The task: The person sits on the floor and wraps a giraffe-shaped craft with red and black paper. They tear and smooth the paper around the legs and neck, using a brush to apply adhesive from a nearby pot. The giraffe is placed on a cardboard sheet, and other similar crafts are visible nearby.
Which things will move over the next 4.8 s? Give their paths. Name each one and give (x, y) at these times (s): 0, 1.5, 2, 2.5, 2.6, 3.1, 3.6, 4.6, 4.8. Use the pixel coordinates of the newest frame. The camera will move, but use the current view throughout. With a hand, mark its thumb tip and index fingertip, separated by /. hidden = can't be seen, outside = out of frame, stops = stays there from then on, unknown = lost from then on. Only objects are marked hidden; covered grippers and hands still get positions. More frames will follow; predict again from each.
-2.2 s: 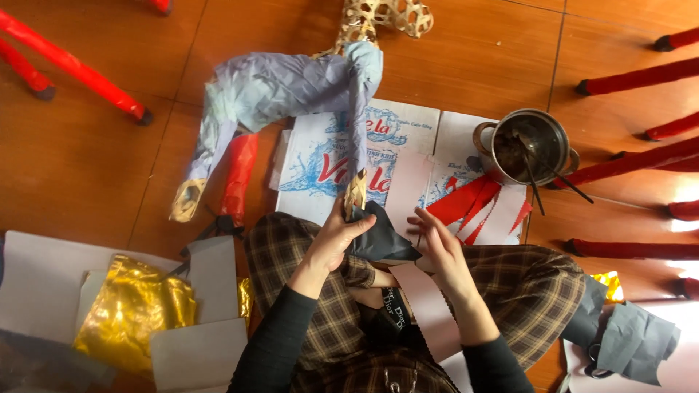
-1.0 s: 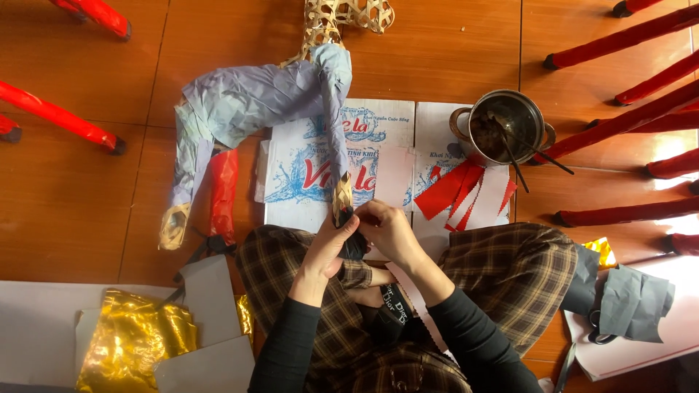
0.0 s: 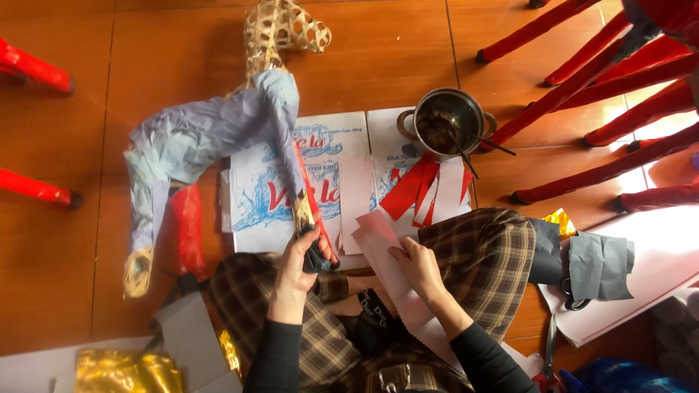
black paper piece: (316, 255) (321, 254) (322, 261) (323, 267) (323, 267) (332, 264) (330, 264) stops
long red paper strip with white back: (391, 267) (462, 214) (295, 261) (323, 249) (321, 247) (335, 231) (345, 218) (300, 243) (283, 236)
left hand: (319, 225)/(323, 223) (309, 216)/(321, 225) (255, 250)/(285, 241) (293, 246)/(298, 255) (291, 247)/(296, 255) (317, 248)/(299, 227) (334, 244)/(303, 225) (305, 247)/(281, 223) (296, 249)/(251, 231)
right hand: (389, 251)/(399, 254) (359, 160)/(340, 144) (322, 259)/(297, 245) (345, 265)/(343, 294) (348, 245)/(344, 273) (333, 237)/(335, 250) (348, 224)/(346, 218) (293, 233)/(294, 225) (294, 232)/(295, 221)

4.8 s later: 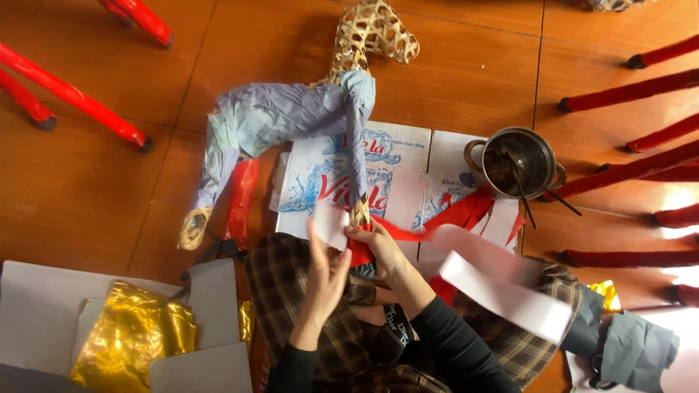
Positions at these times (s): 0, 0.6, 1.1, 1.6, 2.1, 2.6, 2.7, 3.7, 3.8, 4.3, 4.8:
black paper piece: (364, 270) (360, 271) (361, 269) (362, 271) (360, 271) (360, 273) (356, 273) (358, 273) (356, 276) (354, 281) (350, 278)
long red paper strip with white back: (347, 235) (324, 221) (374, 211) (387, 211) (359, 223) (331, 185) (355, 216) (365, 198) (357, 199) (344, 182) (383, 159)
left hand: (348, 249)/(308, 220) (305, 189)/(287, 187) (373, 212)/(346, 195) (382, 227)/(348, 197) (378, 241)/(355, 199) (317, 155)/(280, 126) (355, 136)/(343, 100) (376, 204)/(348, 181) (375, 206)/(347, 182) (345, 170)/(302, 142) (379, 152)/(355, 116)
right hand: (343, 231)/(345, 220) (337, 229)/(363, 200) (376, 213)/(382, 235) (413, 215)/(412, 234) (342, 206)/(346, 203) (341, 199)/(358, 187) (340, 212)/(362, 180) (381, 195)/(370, 207) (359, 182)/(353, 190) (339, 168)/(339, 171) (368, 177)/(360, 181)

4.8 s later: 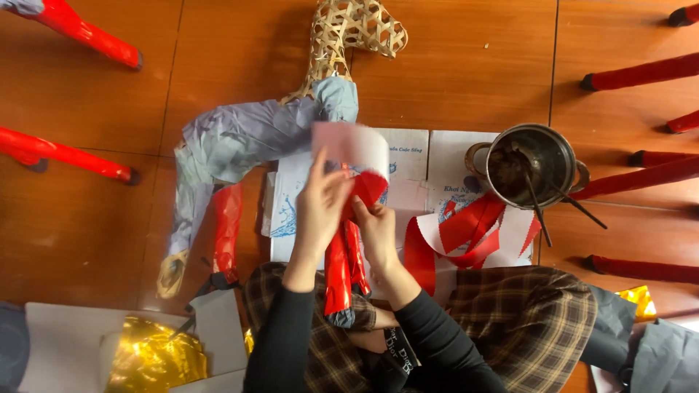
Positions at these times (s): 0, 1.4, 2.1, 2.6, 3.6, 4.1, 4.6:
long red paper strip with white back: (366, 188) (320, 188) (342, 183) (339, 225) (344, 201) (343, 202) (343, 209)
thin dark glue brush: (538, 214) (538, 214) (538, 214) (538, 214) (536, 191) (528, 213) (388, 187)
left hand: (355, 188)/(325, 149) (321, 177)/(276, 147) (361, 180)/(339, 168) (351, 197)/(337, 172) (325, 138)/(324, 133) (331, 145)/(325, 136) (325, 152)/(320, 135)
right hand: (355, 203)/(347, 207) (323, 175)/(333, 172) (350, 174)/(349, 181) (332, 172)/(334, 188) (535, 225)/(535, 205) (543, 234)/(533, 226) (424, 219)/(410, 199)

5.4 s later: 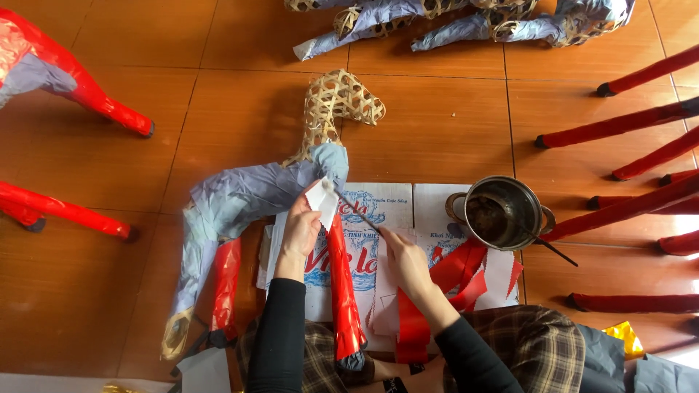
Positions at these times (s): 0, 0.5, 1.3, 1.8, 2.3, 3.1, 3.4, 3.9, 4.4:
long red paper strip with white back: (337, 253) (338, 249) (341, 234) (340, 238) (339, 267) (338, 273) (334, 267) (338, 264) (337, 274)
thin dark glue brush: (364, 218) (482, 240) (526, 171) stops
left hand: (324, 215)/(319, 182) (321, 193)/(323, 177) (317, 188)/(330, 184) (344, 217)/(324, 205) (348, 222)/(327, 205) (324, 188)/(306, 174) (315, 194)/(321, 199) (343, 214)/(312, 185) (154, 335)/(149, 332)
right hand: (387, 243)/(377, 231) (484, 260)/(474, 250) (347, 216)/(350, 224) (358, 223)/(362, 226) (326, 203)/(331, 209) (333, 204)/(325, 210) (333, 244)/(314, 250) (322, 276)/(324, 269) (344, 338)/(336, 306)

